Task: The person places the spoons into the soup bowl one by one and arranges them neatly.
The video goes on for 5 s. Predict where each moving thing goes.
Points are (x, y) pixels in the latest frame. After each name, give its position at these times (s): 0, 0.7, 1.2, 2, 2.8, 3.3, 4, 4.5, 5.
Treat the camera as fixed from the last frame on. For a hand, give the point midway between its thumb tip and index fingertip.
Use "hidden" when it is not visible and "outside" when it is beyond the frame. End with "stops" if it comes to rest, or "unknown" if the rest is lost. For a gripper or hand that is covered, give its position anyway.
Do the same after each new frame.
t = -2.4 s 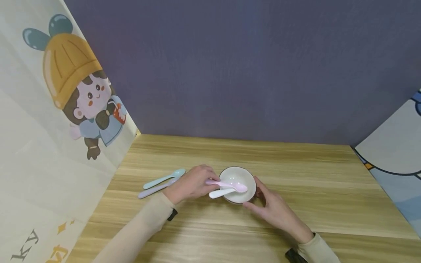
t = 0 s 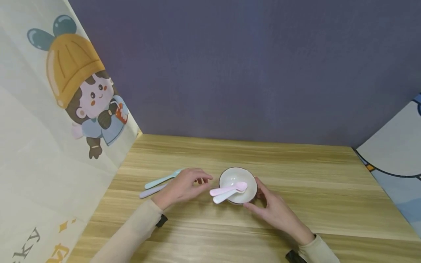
left hand: (213, 184) (204, 186) (194, 187) (184, 188) (175, 186) (170, 181) (166, 178) (165, 181) (164, 182)

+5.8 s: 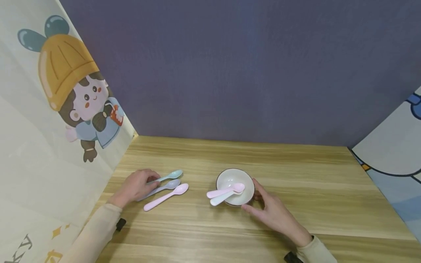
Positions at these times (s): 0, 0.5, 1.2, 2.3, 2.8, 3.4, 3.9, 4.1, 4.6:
mint green plastic spoon: (162, 179) (165, 178) (170, 179) (177, 179) (185, 179) (191, 180) (196, 180) (199, 181) (205, 182)
left hand: (160, 182) (162, 181) (167, 183) (174, 184) (181, 183) (187, 184) (193, 185) (196, 184) (203, 186)

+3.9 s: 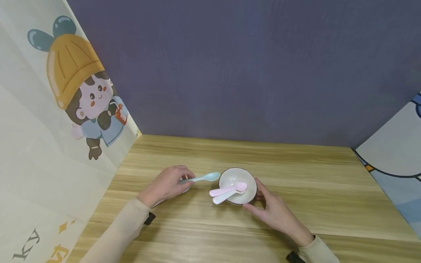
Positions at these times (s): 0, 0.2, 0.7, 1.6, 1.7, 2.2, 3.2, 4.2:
mint green plastic spoon: (199, 178) (202, 179) (208, 180) (218, 180) (219, 181) (222, 181) (227, 184) (228, 185)
left hand: (195, 184) (198, 183) (205, 185) (215, 184) (217, 184) (220, 183) (226, 185) (225, 185)

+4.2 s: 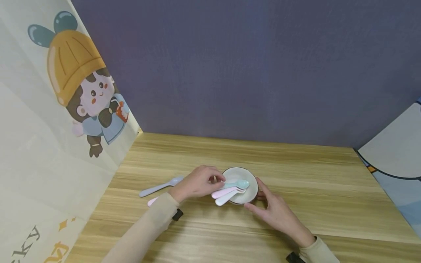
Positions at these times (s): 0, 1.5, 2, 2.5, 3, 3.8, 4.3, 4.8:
left hand: (226, 185) (190, 182) (175, 184) (168, 183) (163, 188) (160, 189) (160, 187) (162, 186)

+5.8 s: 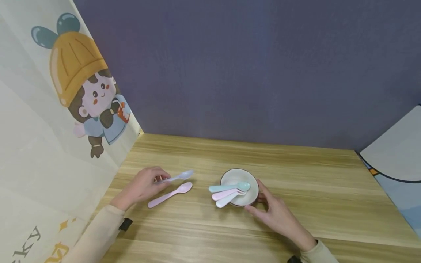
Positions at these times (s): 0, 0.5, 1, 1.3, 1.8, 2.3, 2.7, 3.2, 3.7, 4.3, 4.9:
lavender plastic spoon: (172, 178) (176, 178) (182, 177) (187, 176) (194, 176) (186, 187) (193, 185) (207, 180) (210, 180) (209, 186) (214, 184)
left hand: (171, 184) (175, 182) (180, 181) (184, 181) (191, 179) (186, 189) (193, 187) (206, 182) (208, 182) (208, 189) (213, 186)
right hand: (254, 194) (254, 194) (254, 194) (254, 194) (255, 194) (245, 211) (246, 207) (251, 198) unknown

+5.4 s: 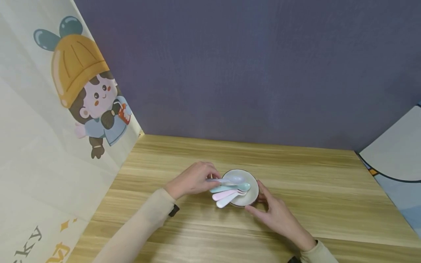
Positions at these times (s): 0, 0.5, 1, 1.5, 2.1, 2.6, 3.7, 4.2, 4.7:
lavender plastic spoon: (224, 180) (226, 182) (228, 184) stops
left hand: (223, 184) (224, 185) (227, 186) (231, 187) (230, 188) (229, 188) (215, 184) (209, 183) (201, 186)

